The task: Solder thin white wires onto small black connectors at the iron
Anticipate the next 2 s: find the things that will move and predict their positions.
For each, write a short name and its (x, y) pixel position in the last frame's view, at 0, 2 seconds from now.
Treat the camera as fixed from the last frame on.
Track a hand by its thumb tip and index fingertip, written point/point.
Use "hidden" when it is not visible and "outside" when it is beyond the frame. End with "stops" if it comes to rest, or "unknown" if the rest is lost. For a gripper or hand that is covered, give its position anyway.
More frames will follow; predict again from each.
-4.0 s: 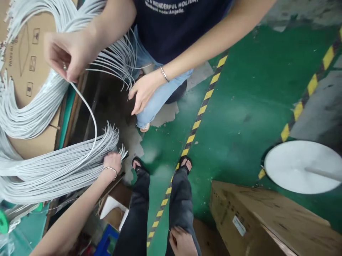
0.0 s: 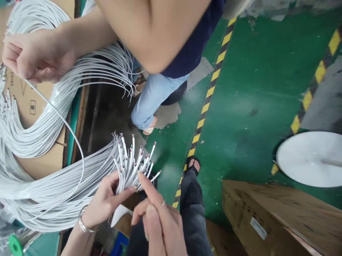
bundle of white wires: (69, 196) (62, 202)
left hand: (137, 184)/(135, 183) (134, 190)/(129, 194)

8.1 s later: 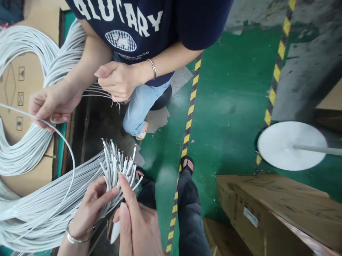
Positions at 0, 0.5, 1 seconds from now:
left hand: (120, 186)/(121, 176) (120, 187)/(120, 177) (125, 193)/(120, 192)
right hand: (121, 210)/(121, 174) (122, 208)/(123, 175) (118, 200)/(118, 167)

